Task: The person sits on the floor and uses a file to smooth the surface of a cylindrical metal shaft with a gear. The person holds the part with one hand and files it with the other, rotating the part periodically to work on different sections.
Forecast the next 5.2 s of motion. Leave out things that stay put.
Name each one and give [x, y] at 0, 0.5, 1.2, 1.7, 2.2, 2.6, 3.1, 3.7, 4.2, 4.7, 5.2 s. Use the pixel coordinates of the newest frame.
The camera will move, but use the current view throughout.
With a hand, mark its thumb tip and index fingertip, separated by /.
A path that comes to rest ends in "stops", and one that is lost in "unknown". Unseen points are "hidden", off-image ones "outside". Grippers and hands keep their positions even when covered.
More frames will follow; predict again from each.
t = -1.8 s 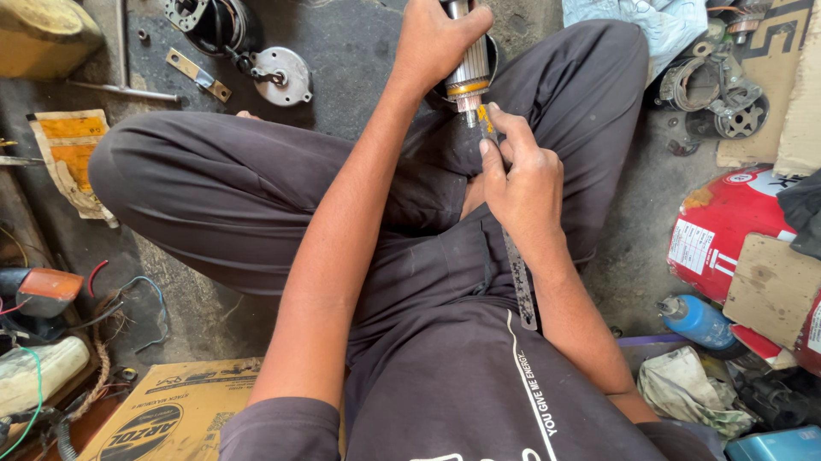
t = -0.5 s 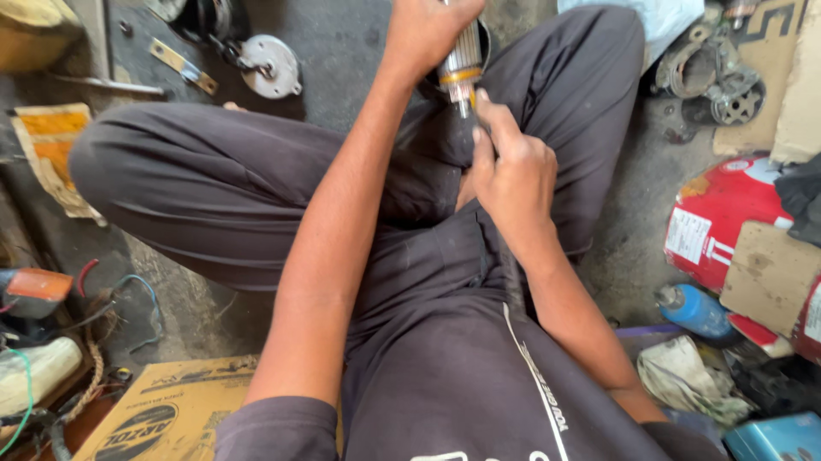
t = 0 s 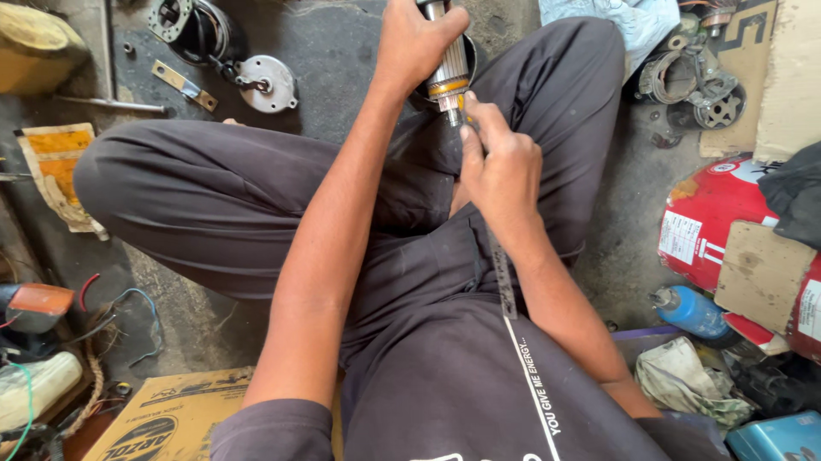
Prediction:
flat file blade with yellow tip: [489, 218] [526, 223] [494, 217] [486, 222] [482, 221] [492, 226] [487, 219] [489, 218] [492, 217] [503, 219] [496, 217]
left hand: [461, 12]/[445, 12] [457, 8]/outside [470, 19]/[458, 16] [466, 15]/[453, 14] [466, 14]/[454, 15] [463, 11]/[452, 12] [462, 12]/[447, 16] [458, 9]/[444, 12] [458, 6]/[445, 10] [458, 9]/[443, 9] [460, 8]/outside
right hand: [470, 129]/[472, 98] [488, 135]/[490, 101] [469, 139]/[476, 103] [467, 132]/[471, 103] [469, 133]/[474, 102] [465, 132]/[469, 99] [468, 129]/[472, 98] stops

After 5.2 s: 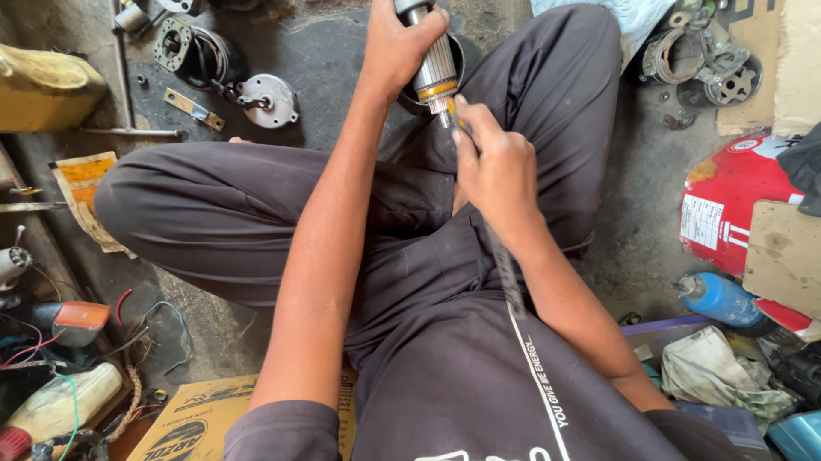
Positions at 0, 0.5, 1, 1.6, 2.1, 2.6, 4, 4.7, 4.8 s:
cylindrical metal armature shaft with gear: [434, 59] [435, 62] [433, 64] [432, 67] [430, 64] [431, 61] [435, 52] [425, 39] [423, 36]
flat file blade with yellow tip: [489, 220] [500, 220] [492, 220] [491, 219] [484, 218] [497, 212] [508, 214] [495, 200] [492, 195]
left hand: [441, 18]/[422, 2] [443, 20]/[428, 14] [439, 19]/[423, 16] [440, 21]/[427, 20] [439, 19]/outside [439, 17]/outside [449, 18]/outside [451, 14]/outside outside
right hand: [458, 134]/[459, 106] [474, 141]/[480, 112] [460, 141]/[464, 112] [458, 134]/[457, 107] [456, 133]/[458, 102] [463, 131]/[463, 100] [470, 129]/[472, 101] [455, 116]/[457, 83] [451, 114]/[454, 79]

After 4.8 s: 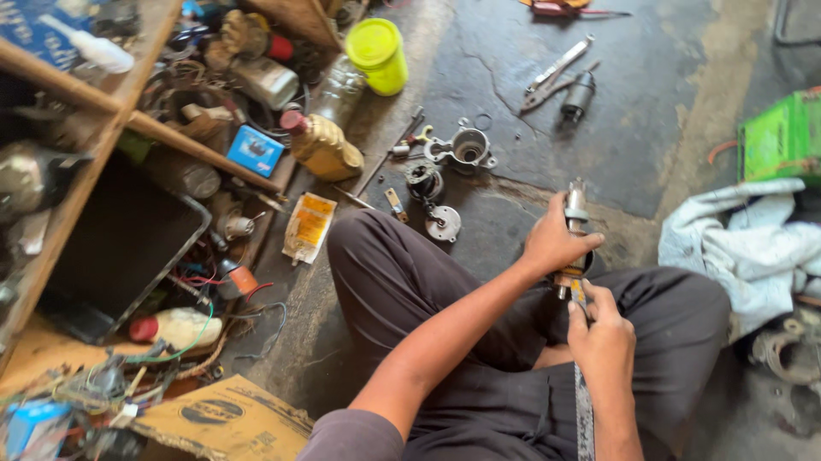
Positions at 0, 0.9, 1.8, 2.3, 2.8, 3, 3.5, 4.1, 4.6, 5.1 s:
cylindrical metal armature shaft with gear: [573, 248] [582, 253] [582, 253] [582, 253] [582, 253] [582, 253] [590, 257] stops
flat file blade with yellow tip: [582, 382] [592, 394] [608, 405] [596, 405] [604, 404] [610, 409] [616, 409] [610, 397] [615, 403] [608, 393]
left hand: [598, 235]/[562, 190] [370, 202]/[354, 193] unknown
right hand: [574, 303]/[586, 283] [583, 319]/[596, 294] [601, 315]/[613, 291] [588, 318]/[605, 290] [592, 311]/[601, 295] [598, 315]/[608, 297] [604, 319]/[614, 300] [605, 310]/[613, 293] stops

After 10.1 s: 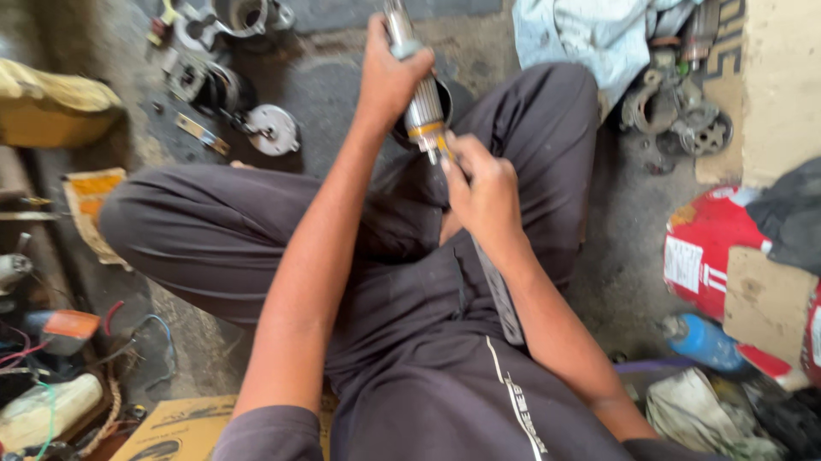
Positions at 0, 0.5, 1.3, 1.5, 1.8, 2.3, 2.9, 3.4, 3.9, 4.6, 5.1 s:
flat file blade with yellow tip: [480, 246] [487, 256] [474, 249] [471, 249] [469, 246] [468, 253] [467, 255] [463, 255] [464, 249] [473, 248] [472, 247]
left hand: [425, 50]/[403, 23] [424, 45]/[398, 21] [437, 65]/[406, 41] [437, 63]/[407, 40] [438, 64]/[406, 38] [436, 63]/[405, 35] [439, 63]/[407, 43] [437, 59]/[403, 35] [439, 63]/[411, 46] [438, 63]/[416, 50] [437, 64]/[420, 57]
right hand: [447, 162]/[450, 142] [443, 179]/[441, 161] [443, 172]/[447, 147] [441, 173]/[447, 147] [441, 169]/[445, 144] [435, 168]/[437, 142] [435, 163]/[434, 142] [432, 160]/[431, 136] [438, 162]/[440, 144] [445, 168]/[447, 147] [444, 167]/[445, 146]

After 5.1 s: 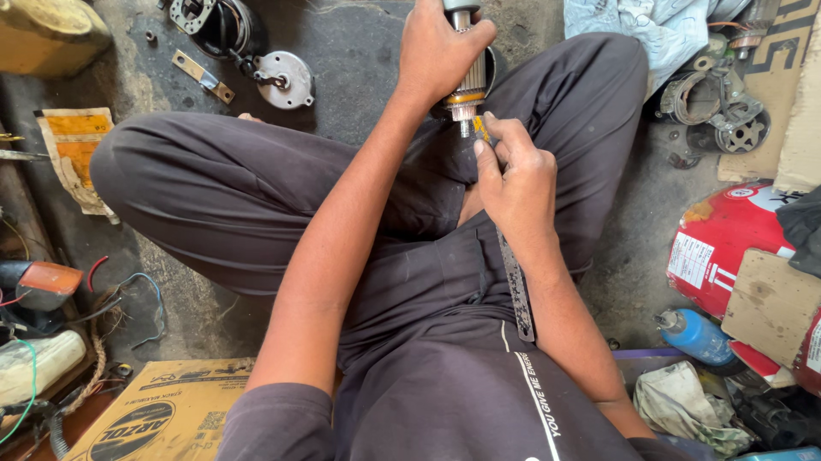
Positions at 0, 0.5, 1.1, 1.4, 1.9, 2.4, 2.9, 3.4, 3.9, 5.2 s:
left hand: [483, 24]/[463, 13] [483, 18]/[459, 8] [481, 20]/outside [483, 26]/[456, 5] [484, 24]/[465, 16] [487, 19]/[466, 15] [483, 19]/[465, 17] [484, 23]/[465, 27] [487, 13]/[462, 14] [478, 20]/[450, 11]
right hand: [481, 144]/[486, 121] [481, 136]/[486, 115] [478, 155]/[485, 137] [486, 142]/[493, 122] [483, 141]/[489, 119] [483, 136]/[488, 117] [490, 140]/[496, 121] [484, 137]/[490, 116] [483, 134]/[489, 113] [481, 138]/[486, 120]

